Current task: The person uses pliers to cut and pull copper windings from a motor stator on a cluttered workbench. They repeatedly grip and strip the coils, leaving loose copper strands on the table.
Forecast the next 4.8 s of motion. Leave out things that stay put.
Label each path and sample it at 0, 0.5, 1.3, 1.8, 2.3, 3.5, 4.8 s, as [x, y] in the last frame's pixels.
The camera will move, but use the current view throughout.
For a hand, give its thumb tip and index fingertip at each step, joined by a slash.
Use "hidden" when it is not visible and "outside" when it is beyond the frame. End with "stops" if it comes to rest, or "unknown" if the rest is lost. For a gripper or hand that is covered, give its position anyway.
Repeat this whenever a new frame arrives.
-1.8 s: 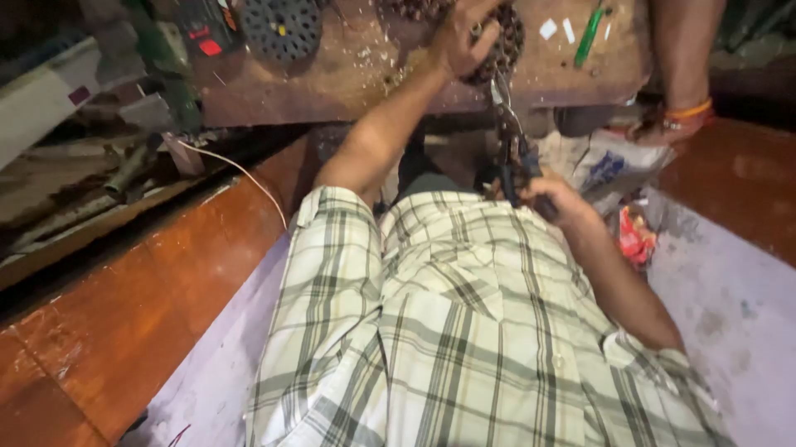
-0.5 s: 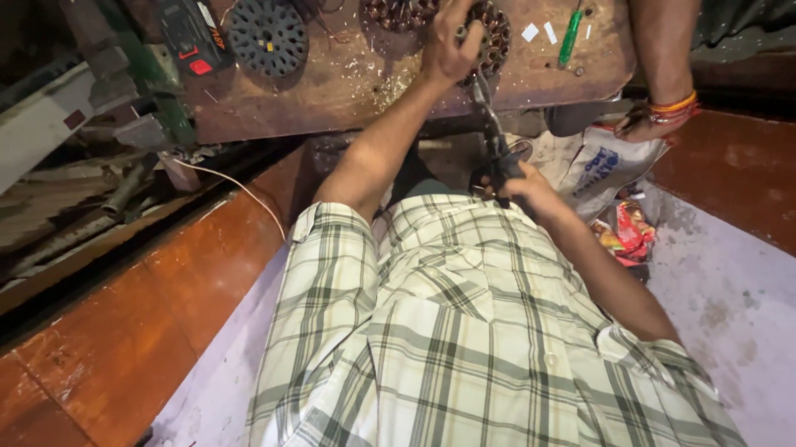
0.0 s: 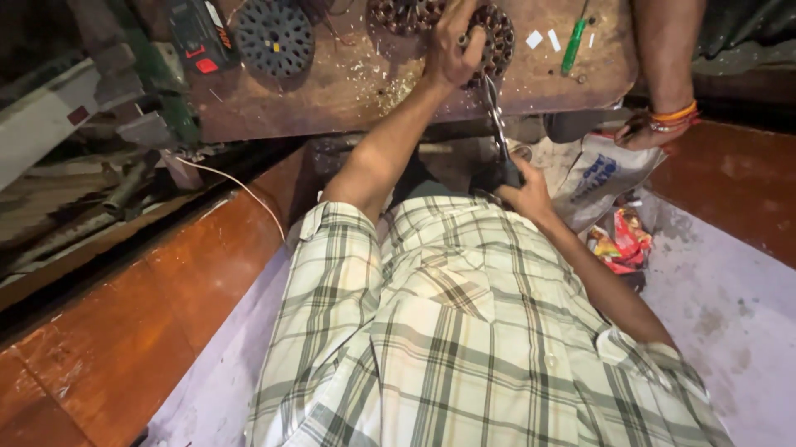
black-handled cutting pliers: [500, 137] [504, 137] [496, 140] [484, 133] [498, 138] stops
left hand: [476, 28]/outside [482, 34]/[488, 9] [488, 25]/outside [478, 14]/outside [479, 27]/outside [485, 30]/outside [478, 35]/outside
right hand: [502, 192]/[499, 164] [513, 193]/[491, 186] [507, 207]/[491, 187] [493, 187]/[480, 169] [501, 204]/[484, 187] [513, 200]/[489, 190] [522, 199]/[500, 189]

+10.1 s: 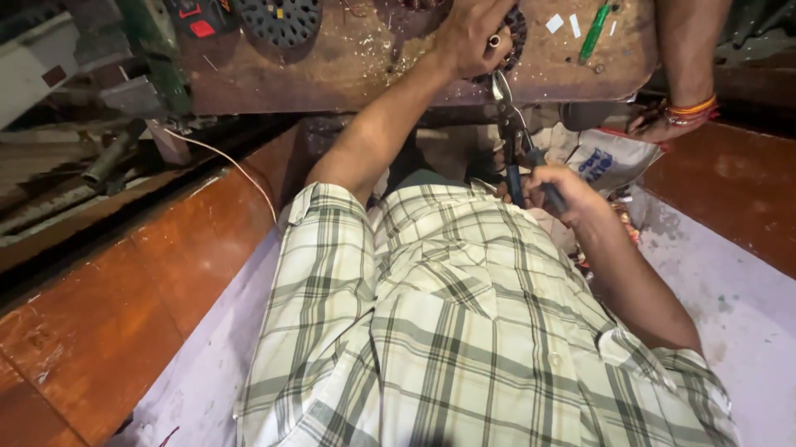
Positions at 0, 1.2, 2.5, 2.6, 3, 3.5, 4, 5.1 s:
right hand: [535, 180]/[507, 167] [517, 185]/[505, 163] [508, 190]/[501, 184] [512, 188]/[507, 186] [513, 172]/[504, 163] [512, 174]/[505, 171] [499, 176]/[501, 162] [508, 176]/[505, 172]

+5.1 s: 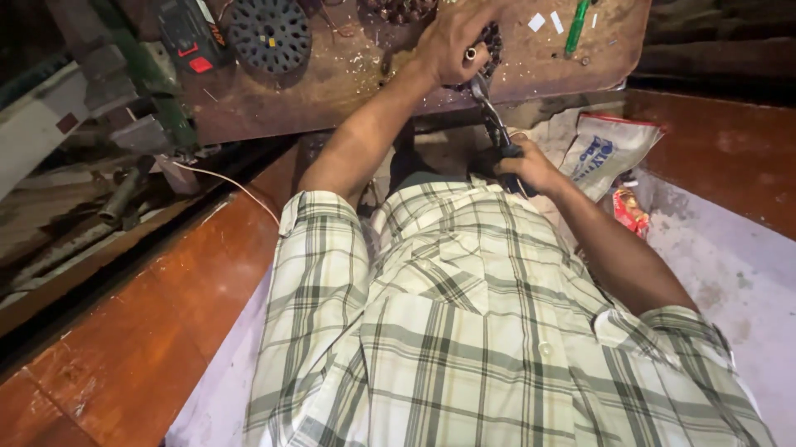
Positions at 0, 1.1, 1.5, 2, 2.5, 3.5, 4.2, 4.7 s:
black-handled cutting pliers: [494, 127] [491, 120] [494, 123] [484, 119] [491, 117] [491, 120] [489, 112] [490, 111]
small copper-wound stator with hollow shaft: [471, 52] [468, 36] [474, 41] [468, 39] [469, 38] [473, 40] [467, 26] [467, 28]
left hand: [474, 50]/outside [480, 32]/outside [476, 37]/outside [476, 35]/outside [478, 36]/outside [477, 29]/outside [479, 21]/outside unknown
right hand: [499, 168]/[495, 165] [500, 167]/[493, 165] [498, 165]/[491, 161] [490, 164]/[490, 152] [500, 161]/[498, 155] [496, 164]/[487, 159] [496, 175]/[487, 169] [495, 159]/[485, 151]

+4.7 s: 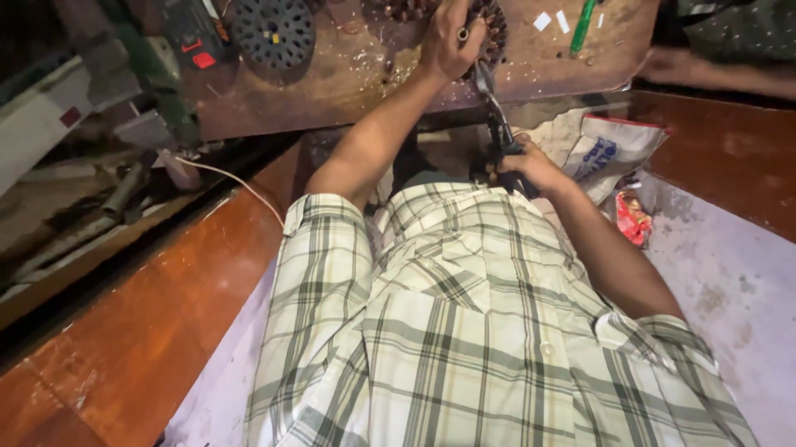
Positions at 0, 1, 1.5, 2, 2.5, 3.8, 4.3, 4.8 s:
small copper-wound stator with hollow shaft: [474, 39] [474, 45] [478, 41] [481, 44] [480, 40] [477, 46] [484, 60] [476, 51]
right hand: [501, 167]/[491, 159] [494, 161]/[491, 156] [504, 178]/[490, 174] [497, 169]/[489, 166] [495, 177]/[495, 163] [496, 176]/[490, 176] [503, 167]/[496, 166] [502, 176]/[489, 174]

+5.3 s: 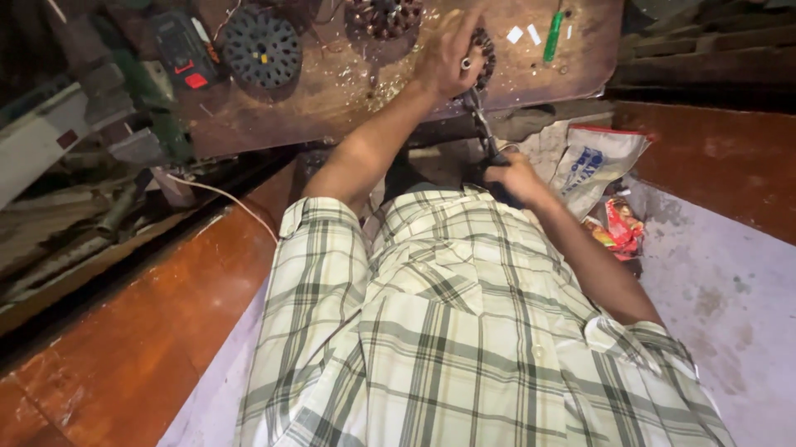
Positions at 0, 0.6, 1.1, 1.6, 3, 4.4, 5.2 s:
left hand: [471, 53]/outside [474, 47]/outside [473, 45]/outside [470, 47]/outside [479, 51]/outside [473, 35]/outside [477, 46]/[475, 3]
right hand: [487, 174]/[489, 177] [498, 179]/[487, 179] [502, 175]/[484, 173] [495, 174]/[489, 175] [492, 179]/[484, 174] [483, 183]/[491, 172] [472, 168]/[473, 163]

